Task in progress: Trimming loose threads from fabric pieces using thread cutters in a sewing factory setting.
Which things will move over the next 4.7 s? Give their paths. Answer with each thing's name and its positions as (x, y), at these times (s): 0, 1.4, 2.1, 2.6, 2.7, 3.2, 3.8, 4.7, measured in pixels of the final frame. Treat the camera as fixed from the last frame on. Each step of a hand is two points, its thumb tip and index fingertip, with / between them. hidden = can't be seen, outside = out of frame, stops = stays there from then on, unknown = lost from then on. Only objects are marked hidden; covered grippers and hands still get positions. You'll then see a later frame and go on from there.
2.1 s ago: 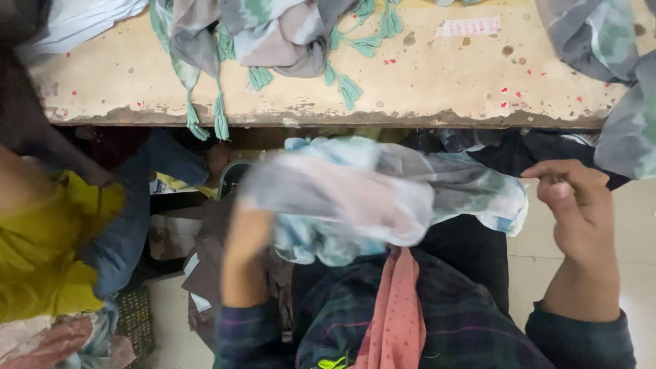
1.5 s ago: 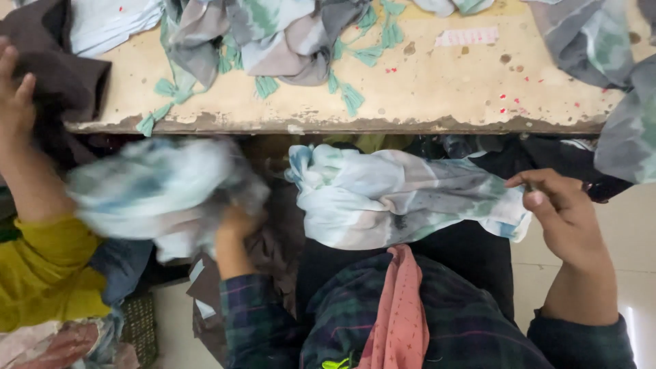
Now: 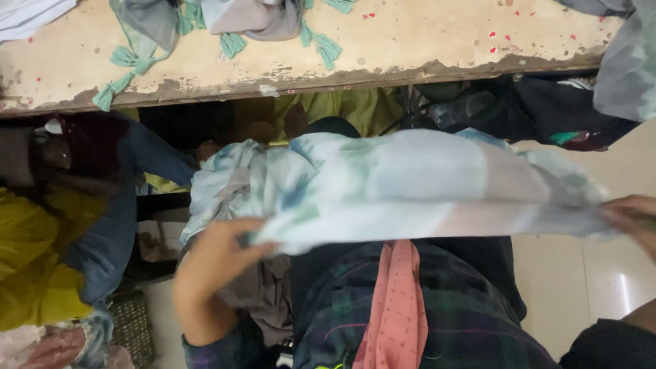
green-handled thread cutter: hidden (593, 176) (465, 173) (523, 189) (531, 182) (483, 201) (484, 211) (464, 233)
left hand: (276, 246)/(273, 228) (280, 180)/(284, 184) (338, 202)/(340, 190) (373, 194)/(396, 172) (421, 209)/(435, 191) (428, 204)/(440, 201) (431, 208)/(443, 209) (429, 233)/(423, 242)
right hand: (585, 215)/(579, 212) (565, 170)/(569, 163) (467, 187)/(470, 164) (501, 188)/(502, 204) (509, 180)/(507, 199) (479, 198)/(476, 185) (470, 210)/(460, 211) (453, 235)/(469, 218)

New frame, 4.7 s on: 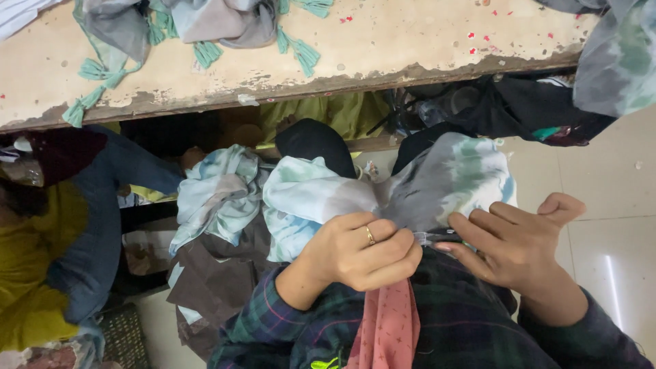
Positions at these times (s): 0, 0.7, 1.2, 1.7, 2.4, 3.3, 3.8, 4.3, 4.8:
blue-grey tie-dye scarf: (387, 197) (387, 195) (386, 201) (385, 199) (385, 194) (380, 201) (381, 198) (391, 173) (385, 177)
green-handled thread cutter: (451, 237) (482, 243) (501, 189) (467, 209) (467, 223) (444, 225) (459, 207) (597, 132) (544, 184)
left hand: (414, 242)/(409, 250) (398, 215)/(402, 210) (385, 220)/(391, 220) (383, 223)/(390, 222) (406, 231)/(386, 230) (395, 242)/(387, 256) (377, 212)/(395, 217) (256, 149)/(276, 114) (334, 227)/(330, 215)
right hand: (441, 239)/(456, 220) (458, 230)/(455, 219) (458, 186)/(460, 176) (452, 217)/(448, 196) (446, 208)/(438, 205) (435, 228)/(426, 226) (446, 221)/(437, 191) (556, 140)/(575, 110) (526, 186)/(528, 177)

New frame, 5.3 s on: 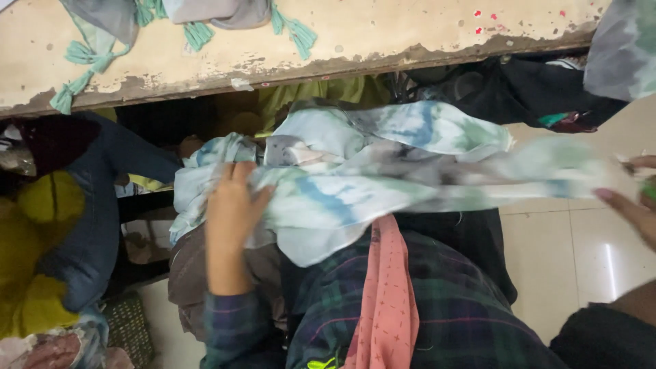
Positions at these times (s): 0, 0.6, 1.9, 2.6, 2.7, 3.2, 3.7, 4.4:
blue-grey tie-dye scarf: (384, 174) (381, 160) (374, 162) (374, 163) (373, 163) (371, 168) (368, 166) (371, 162)
green-handled thread cutter: (646, 190) (446, 179) (436, 209) (429, 206) (451, 197) (444, 223) (423, 226) (588, 168)
left hand: (272, 189)/(260, 171) (378, 202)/(397, 200) (384, 207)/(403, 197) (386, 211)/(405, 204) (393, 221)/(407, 209) (383, 227)/(374, 241) (383, 228)/(372, 245) (334, 190)/(337, 184)
right hand: (574, 194)/(582, 171) (425, 183)/(428, 189) (421, 206)/(429, 202) (431, 204)/(430, 204) (435, 209)/(418, 189) (429, 236)/(425, 211) (421, 229)/(417, 220) (540, 172)/(543, 188)

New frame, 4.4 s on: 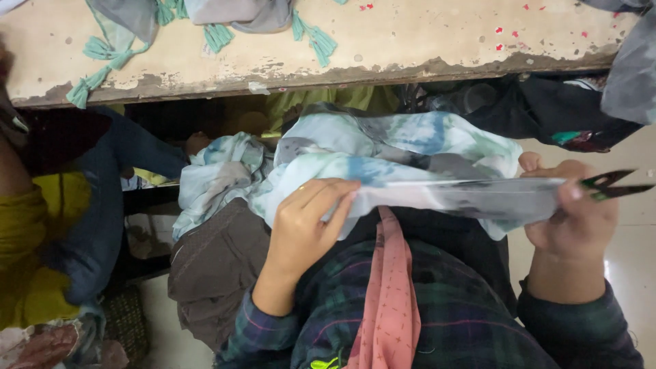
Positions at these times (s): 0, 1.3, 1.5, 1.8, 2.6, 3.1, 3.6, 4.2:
green-handled thread cutter: (610, 186) (446, 205) (439, 206) (440, 207) (442, 194) (446, 248) (454, 207) (429, 215)
left hand: (351, 195)/(355, 189) (378, 240)/(379, 236) (376, 241)/(381, 234) (378, 243)/(383, 237) (382, 244)/(379, 244) (399, 211)/(394, 208) (385, 208)/(384, 225) (389, 221)/(389, 236)
right hand: (560, 187)/(561, 203) (440, 200)/(446, 191) (440, 198)/(448, 196) (434, 208)/(441, 195) (427, 211)/(414, 201) (471, 208)/(442, 220) (434, 220)/(436, 188) (433, 214)/(423, 202)

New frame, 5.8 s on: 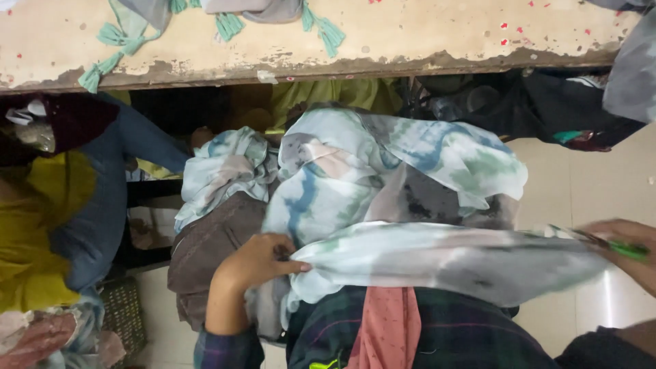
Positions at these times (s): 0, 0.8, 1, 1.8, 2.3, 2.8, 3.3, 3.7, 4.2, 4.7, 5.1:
blue-grey tie-dye scarf: (390, 210) (391, 202) (387, 194) (393, 187) stops
green-handled thread cutter: (615, 246) (383, 194) (449, 185) (437, 230) (511, 161) (555, 283) (435, 214) (449, 209) (429, 213) (423, 211) (433, 239)
left hand: (309, 269)/(295, 254) (338, 200)/(344, 197) (346, 223)/(342, 214) (398, 222)/(399, 208) (400, 227)/(405, 213) (402, 218)/(404, 212) (398, 216)/(399, 212) (402, 219)/(404, 215) (390, 215)/(396, 205) stops
right hand: (586, 237)/(576, 222) (354, 208)/(349, 179) (411, 200)/(429, 180) (396, 210)/(393, 203) (458, 168)/(465, 169) (535, 293)/(491, 282) (436, 222)/(431, 204) (438, 214)/(426, 213) (444, 213)/(428, 200) (441, 212)/(425, 203) (408, 227)/(402, 210)

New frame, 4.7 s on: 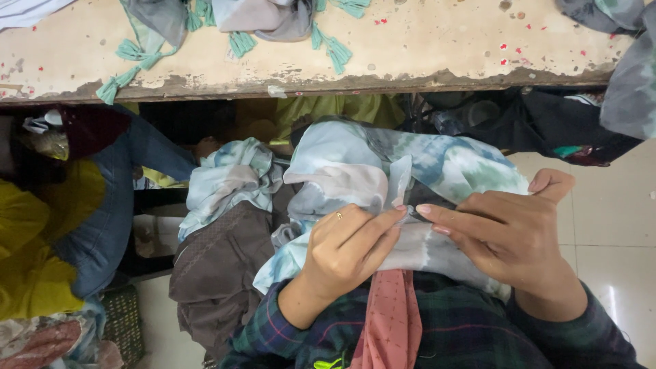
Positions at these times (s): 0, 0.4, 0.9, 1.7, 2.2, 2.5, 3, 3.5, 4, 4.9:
blue-grey tie-dye scarf: (395, 190) (396, 190) (397, 189) (396, 190) (389, 206) (386, 207) (398, 204) (392, 205) (381, 211) (390, 214)
green-handled thread cutter: (425, 215) (435, 243) (458, 206) (429, 204) (499, 194) (552, 183) (522, 209) (550, 283) (433, 182) hidden
left hand: (393, 217)/(399, 211) (395, 218)/(397, 212) (394, 211)/(399, 204) (384, 200)/(390, 196) (257, 213)/(284, 212) (169, 235)/(208, 236) (327, 180)/(344, 195) (316, 171)/(332, 186) (265, 222)/(237, 249) outside
right hand: (442, 216)/(427, 207) (411, 231)/(405, 214) (416, 228)/(413, 195) (398, 206)/(399, 195) (469, 193)/(468, 191) (519, 179)/(519, 179) (487, 195)/(482, 189) (537, 303)/(505, 306) (403, 191)/(403, 192) (619, 156)/(618, 166)

